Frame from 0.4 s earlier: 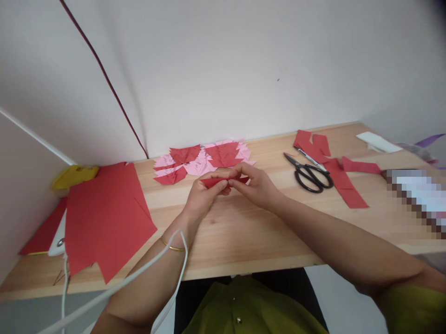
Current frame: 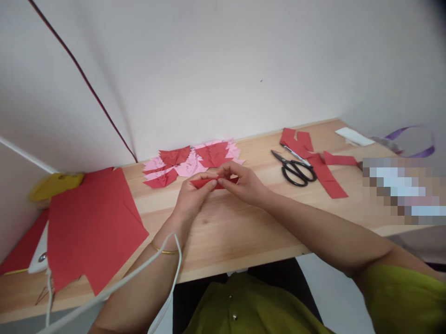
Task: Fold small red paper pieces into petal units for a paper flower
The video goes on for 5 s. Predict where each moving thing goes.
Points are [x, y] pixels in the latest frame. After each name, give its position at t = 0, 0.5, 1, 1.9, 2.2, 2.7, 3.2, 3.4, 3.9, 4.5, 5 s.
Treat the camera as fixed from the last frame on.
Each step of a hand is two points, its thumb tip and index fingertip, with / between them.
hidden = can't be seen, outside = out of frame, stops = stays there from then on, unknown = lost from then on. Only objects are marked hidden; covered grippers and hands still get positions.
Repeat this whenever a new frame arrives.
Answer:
small folded red paper piece: [213, 185] [211, 184] [211, 184] [210, 184] [213, 187] [220, 197] stops
left hand: [217, 182]/[216, 178] [216, 180]/[213, 180] [217, 180]/[214, 180] [218, 183]/[217, 180] [216, 183]/[215, 181] [214, 190]/[219, 190] [214, 193]/[217, 198] [214, 194]/[216, 194] [216, 198]/[217, 200] stops
right hand: [219, 181]/[219, 178] [219, 181]/[218, 182] [218, 183]/[215, 182] [219, 183]/[221, 186] [219, 184]/[220, 188] [223, 191]/[227, 195] [224, 192]/[224, 195] [222, 195]/[224, 195] [223, 194]/[223, 193] [225, 199]/[224, 193] [226, 198]/[226, 193]

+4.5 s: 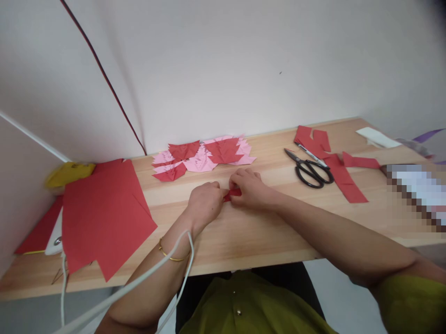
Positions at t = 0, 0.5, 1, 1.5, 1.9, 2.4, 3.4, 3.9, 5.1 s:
small folded red paper piece: [230, 195] [229, 195] [229, 195] [228, 196] [229, 195] [229, 193] [230, 191] [228, 177] [227, 178]
left hand: [224, 197]/[227, 200] [222, 197]/[228, 197] [221, 197]/[229, 195] [220, 197]/[229, 196] [219, 197]/[223, 192] [219, 197]/[220, 194] [223, 186]/[222, 191] [229, 181]/[228, 178] [227, 180]/[221, 184]
right hand: [234, 196]/[233, 190] [235, 195]/[236, 190] [237, 197]/[237, 192] [235, 196]/[236, 194] [238, 197]/[236, 192] [234, 198]/[231, 193] [236, 189]/[239, 190] [233, 176]/[236, 178] [232, 172]/[233, 179]

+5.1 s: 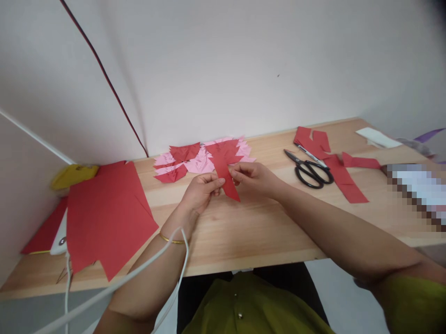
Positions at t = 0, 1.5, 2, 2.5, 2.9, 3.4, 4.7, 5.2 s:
left hand: [227, 181]/[221, 185] [229, 180]/[227, 179] [230, 181]/[229, 182] [223, 180]/[222, 181] [226, 179]/[225, 178] stops
right hand: [232, 173]/[233, 180] [231, 179]/[236, 180] [232, 179]/[236, 181] [236, 178]/[230, 171] [231, 182]/[230, 182] [230, 184]/[229, 182] [231, 174]/[234, 173] [231, 176]/[230, 173]

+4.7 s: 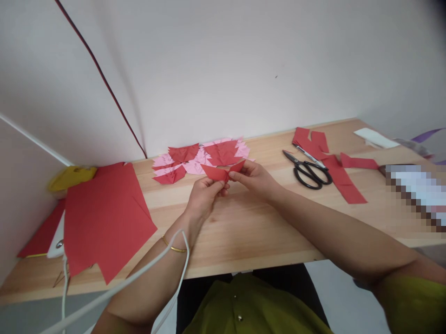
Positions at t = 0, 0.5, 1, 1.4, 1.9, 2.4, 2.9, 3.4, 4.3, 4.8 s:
right hand: [230, 175]/[233, 175] [230, 178]/[229, 174] [230, 176]/[230, 174] [230, 177]/[230, 174] [229, 177]/[228, 175] [229, 177]/[228, 173] [229, 179]/[227, 178] [228, 180]/[231, 182] [228, 180]/[235, 182] [227, 182]/[236, 185]

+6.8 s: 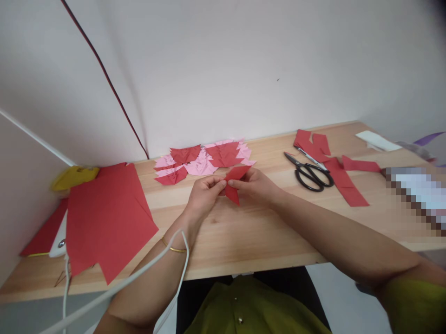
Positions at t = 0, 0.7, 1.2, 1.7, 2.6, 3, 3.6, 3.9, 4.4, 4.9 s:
small folded red paper piece: [233, 182] [229, 188] [231, 189] [229, 183] [234, 179] [236, 184] [228, 174] [229, 174] stops
left hand: [228, 181]/[229, 183] [222, 180]/[221, 183] [226, 178]/[224, 185] [220, 175]/[220, 182] [232, 185]/[228, 189] [232, 187]/[228, 192] [225, 180]/[223, 182] [228, 181]/[227, 179] [230, 183]/[225, 187] [233, 185]/[228, 189]
right hand: [230, 182]/[228, 178] [231, 184]/[234, 185] [231, 186]/[235, 187] unknown

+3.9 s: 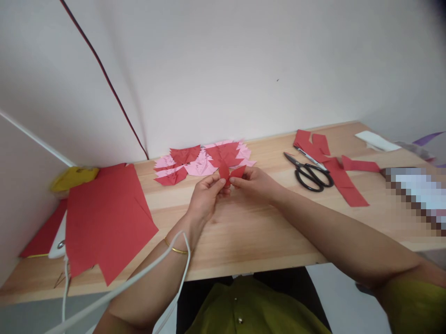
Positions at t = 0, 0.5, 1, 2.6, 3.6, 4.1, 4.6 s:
left hand: [228, 181]/[227, 180] [230, 184]/[225, 187] [233, 186]/[228, 189] [230, 183]/[227, 187] [233, 186]/[232, 189] [233, 185]/[235, 190] [236, 188]/[232, 193]

